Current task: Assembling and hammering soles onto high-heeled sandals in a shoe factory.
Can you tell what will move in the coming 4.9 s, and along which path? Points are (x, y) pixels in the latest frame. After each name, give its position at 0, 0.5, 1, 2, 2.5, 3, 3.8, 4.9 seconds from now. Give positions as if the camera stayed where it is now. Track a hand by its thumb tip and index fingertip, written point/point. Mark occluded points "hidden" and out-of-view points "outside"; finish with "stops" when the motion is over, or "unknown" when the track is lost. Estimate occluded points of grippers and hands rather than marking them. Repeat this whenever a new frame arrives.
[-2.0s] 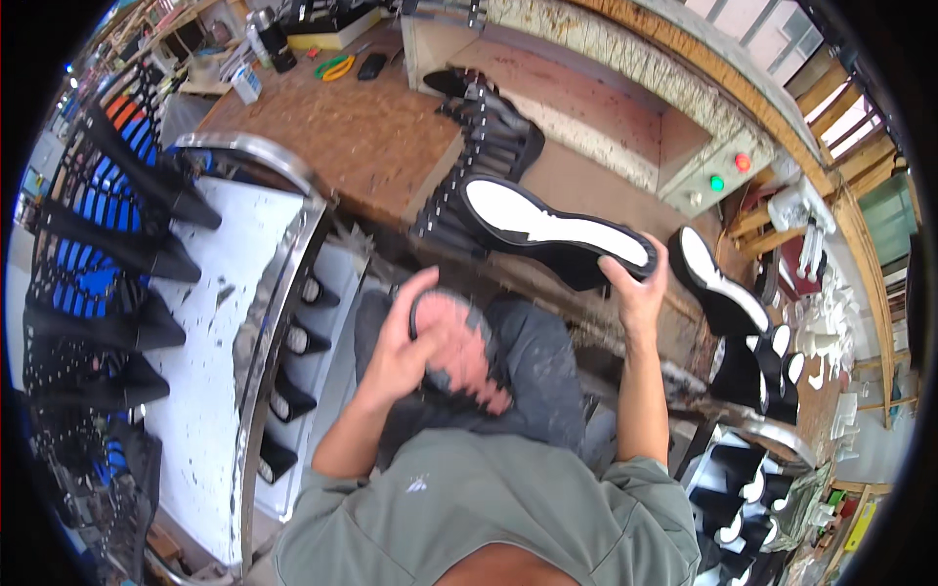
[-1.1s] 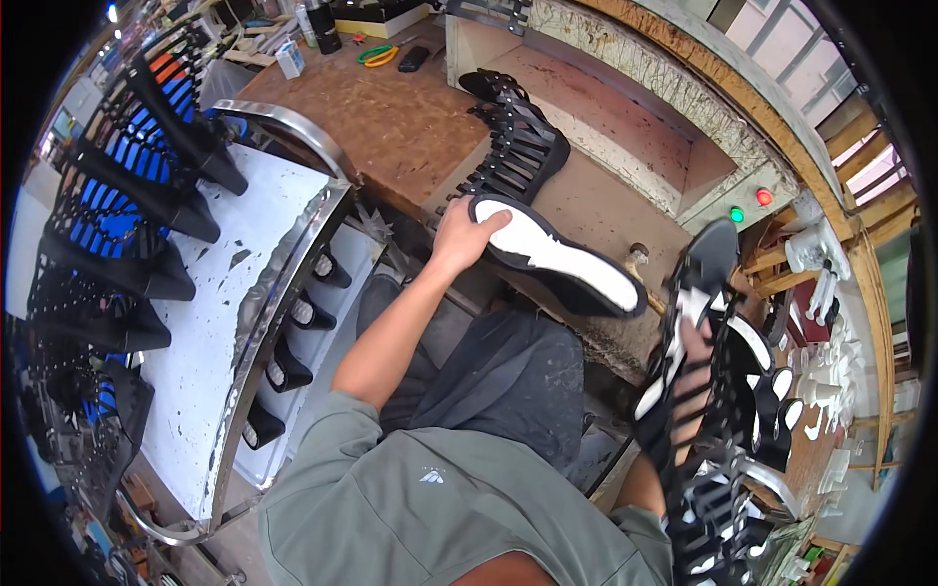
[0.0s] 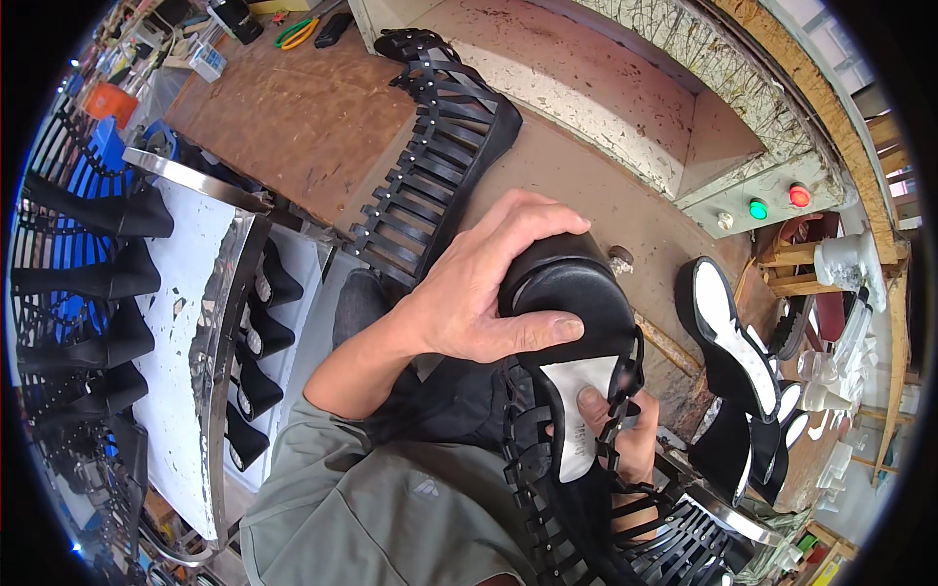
black wedge platform sole: (560, 256) (566, 260) (561, 271) (586, 281) (564, 292) (556, 306) (556, 416) (444, 458)
black strappy gladiator sandal upper: (589, 469) (588, 472) (586, 471) (597, 479) (585, 488) (582, 510) (659, 489) (579, 579)
left hand: (575, 340)/(580, 222) (575, 327)/(587, 226) (564, 327)/(586, 237) (569, 351)/(633, 245) (572, 353)/(596, 258) (576, 363)/(581, 292) (515, 342)/(479, 278) (456, 417)/(480, 337)
right hand: (579, 395)/(576, 387) (574, 396)/(578, 390) (572, 407)/(572, 383) (589, 379)/(588, 383) (563, 407)/(566, 395) (559, 427)/(570, 392) (671, 440)/(666, 396) (583, 520)/(550, 494)

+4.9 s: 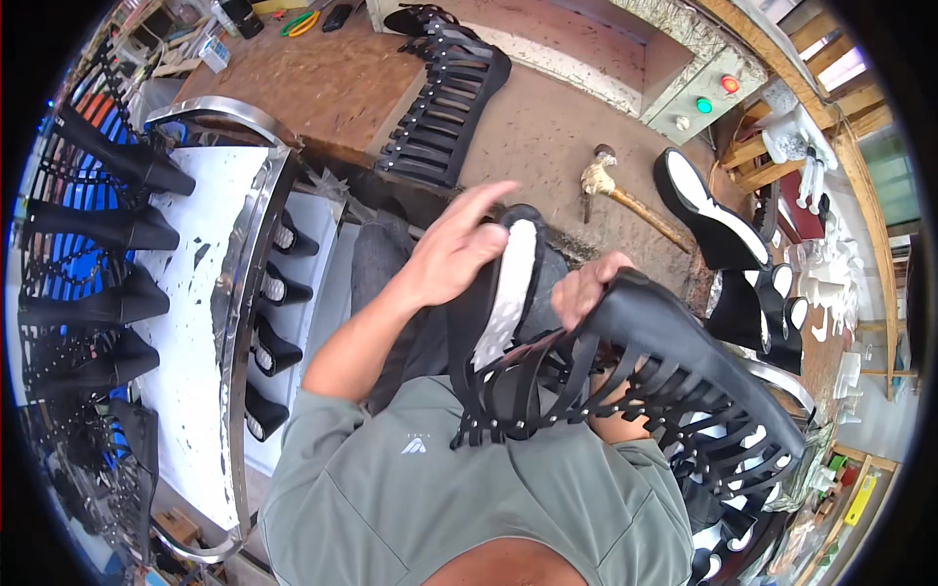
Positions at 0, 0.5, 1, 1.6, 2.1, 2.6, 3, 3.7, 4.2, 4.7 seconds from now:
black wedge platform sole: (495, 300) (467, 318) (448, 317) (468, 341) (501, 357) (518, 352) (469, 334) (460, 368) (462, 376) (470, 377)
black strappy gladiator sandal upper: (660, 374) (555, 418) (569, 394) (588, 395) (615, 396) (629, 380) (628, 289) (601, 312) (595, 309) (609, 314)
left hand: (505, 236)/(509, 186) (477, 297)/(492, 272) (437, 376)/(473, 259) (478, 416)/(504, 289) (527, 425)/(522, 292) (541, 371)/(528, 294) (544, 239)/(514, 242) (527, 308)/(503, 247) (524, 298)/(499, 245) (534, 297)/(515, 249)
right hand: (638, 302)/(603, 275) (509, 392)/(494, 333) (514, 335)/(528, 288) (542, 347)/(541, 304) (557, 355)/(562, 311) (560, 346)/(538, 298) (548, 241)/(540, 216) (497, 338)/(499, 297) (515, 356)/(511, 313) (521, 356)/(516, 305)

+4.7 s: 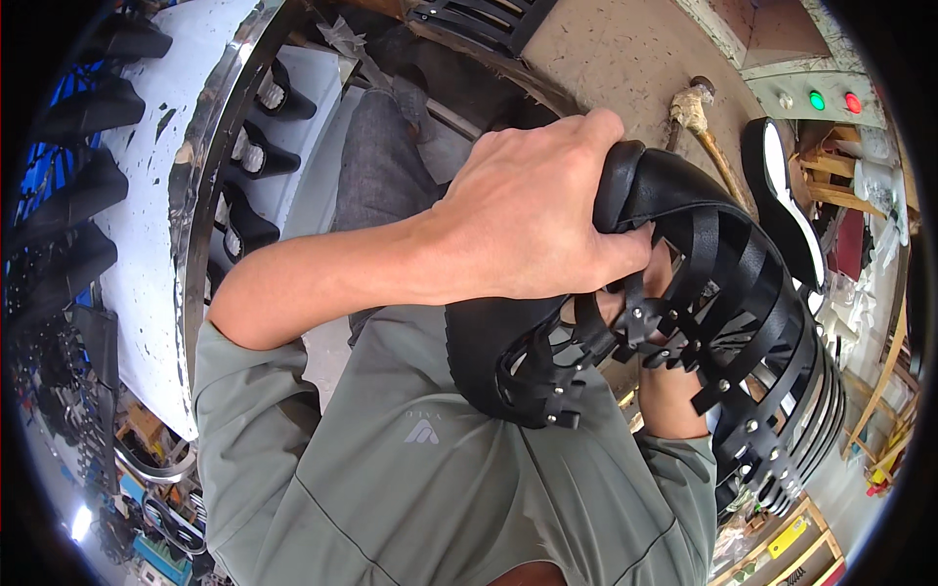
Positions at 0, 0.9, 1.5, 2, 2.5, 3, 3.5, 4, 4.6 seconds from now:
black wedge platform sole: (498, 315) (504, 253) (538, 296) (548, 254) (559, 275) (701, 309) (584, 248) (629, 238) (628, 247)
black strappy gladiator sandal upper: (703, 293) (389, 98) (296, 413) (281, 405) (250, 366) (482, 327) (419, 388) (462, 418) (472, 432)
left hand: (621, 235)/(609, 158) (496, 141)/(545, 110) (391, 291)/(468, 206) (380, 252)/(448, 183) (383, 63)/(506, 31) (538, 153)/(550, 146) (496, 168)/(562, 97) (529, 261)/(646, 75) (570, 273)/(645, 88)
right hand: (572, 303)/(578, 229) (557, 182)/(547, 130) (521, 314)/(511, 154) (517, 293)/(525, 148) (557, 340)/(671, 220) (791, 379)/(771, 322) (580, 277)/(574, 175) (585, 340)/(599, 161) (569, 333)/(621, 185)

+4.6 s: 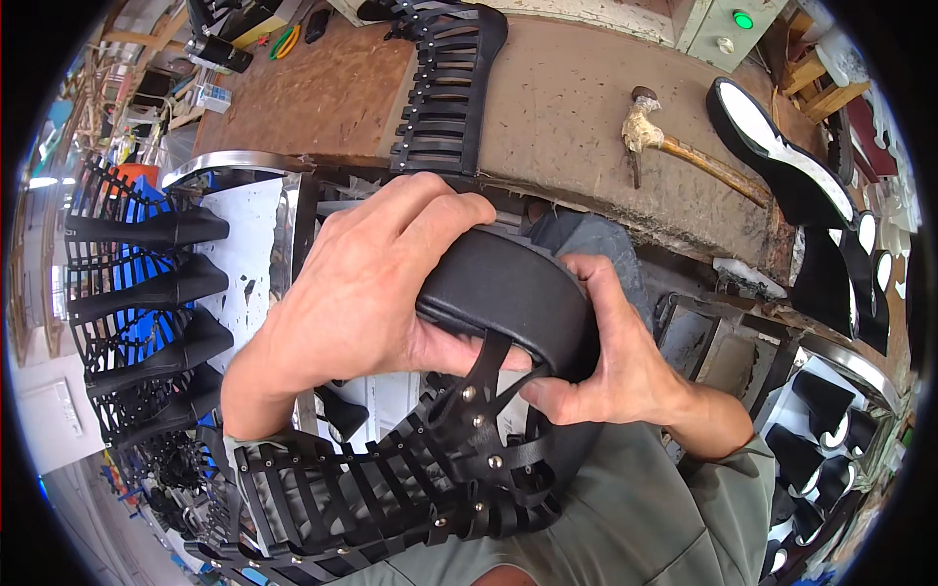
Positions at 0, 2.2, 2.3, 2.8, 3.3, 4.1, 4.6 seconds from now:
black wedge platform sole: (545, 322) (454, 378) (450, 381) (473, 307) (486, 290) (476, 302) (435, 311)
black strappy gladiator sandal upper: (440, 469) (565, 490) (560, 490) (524, 468) (510, 457) (495, 476) (496, 486)
left hand: (494, 360)/(478, 216) (463, 314)/(520, 277) (461, 318)/(515, 275) (454, 344)/(504, 279) (458, 370)/(491, 271) (459, 399)/(468, 252) (414, 387)/(462, 246)
right hand: (528, 398)/(553, 265) (533, 347)/(472, 273) (529, 346)/(474, 276) (504, 339)/(484, 235) (491, 375)/(477, 224) (478, 383)/(447, 227) (454, 357)/(475, 179)

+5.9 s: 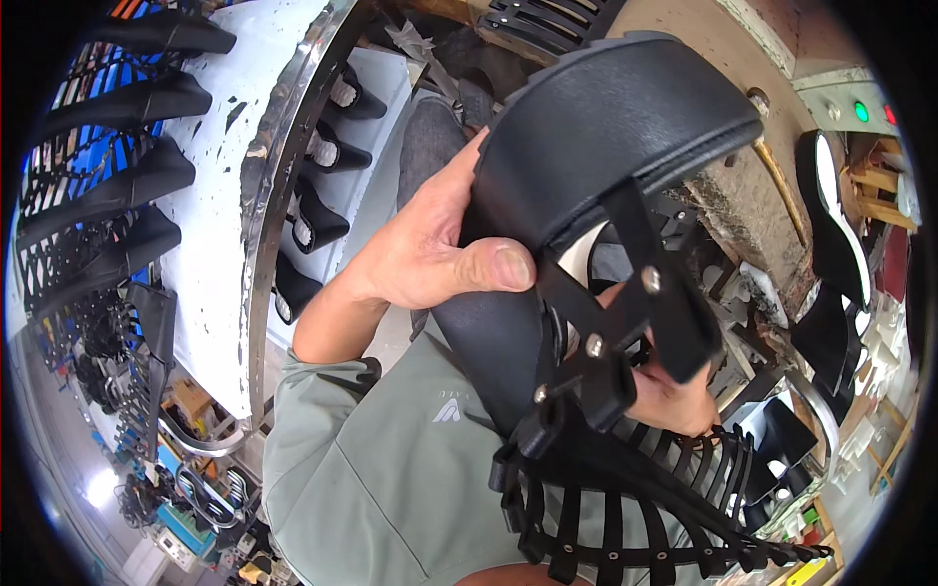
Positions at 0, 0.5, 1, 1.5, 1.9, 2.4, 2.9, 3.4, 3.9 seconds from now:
black wedge platform sole: (535, 227) (510, 206) (520, 212) (548, 223) (557, 225) (555, 205) (538, 179) (547, 195) (569, 217)
left hand: (528, 291)/(545, 121) (534, 236)/(526, 112) (529, 247)/(521, 123) (551, 270)/(529, 128) (563, 322)/(545, 136) (573, 327)/(530, 146) (539, 392)/(454, 126) (565, 251)/(539, 134) (579, 305)/(546, 136)
right hand: (568, 365)/(602, 306) (540, 354)/(577, 252) (542, 354)/(578, 261) (540, 345)/(589, 273) (551, 346)/(592, 291) (563, 303)/(597, 232) (540, 335)/(576, 238) (540, 340)/(579, 261) (575, 331)/(585, 287)

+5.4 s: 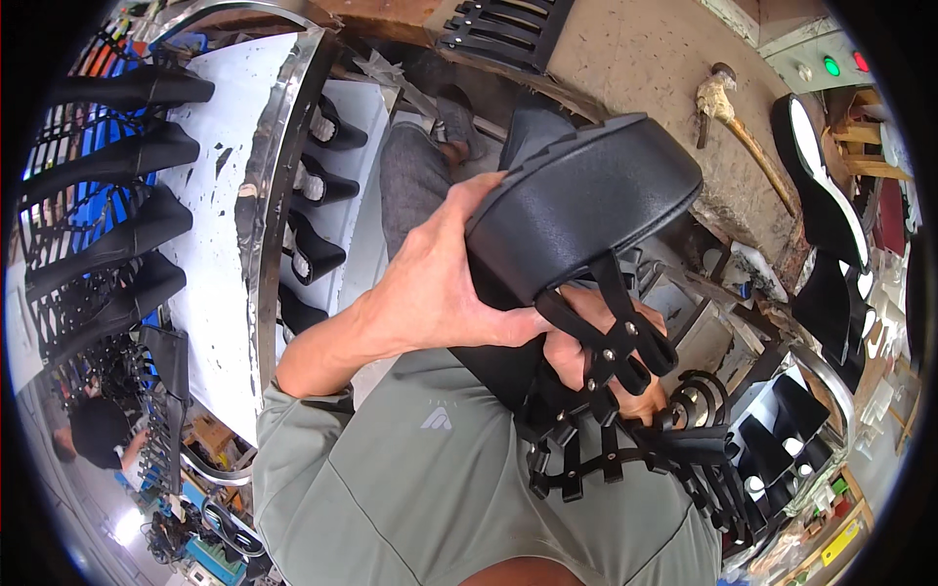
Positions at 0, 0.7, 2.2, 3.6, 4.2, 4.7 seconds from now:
black wedge platform sole: (542, 242) (502, 225) (511, 222) (569, 177) (487, 148) (524, 207)
black strappy gladiator sandal upper: (623, 432) (600, 416) (598, 429) (523, 430) (539, 412) (544, 426)
left hand: (538, 321)/(494, 174) (524, 297)/(463, 183) (502, 295)/(471, 184) (497, 322)/(523, 216) (472, 320)/(467, 174) (458, 352)/(446, 185)
right hand: (541, 333)/(564, 289) (546, 299)/(560, 273) (530, 315)/(549, 272) (539, 292)/(570, 146) (557, 320)/(551, 259) (489, 335)/(505, 282)

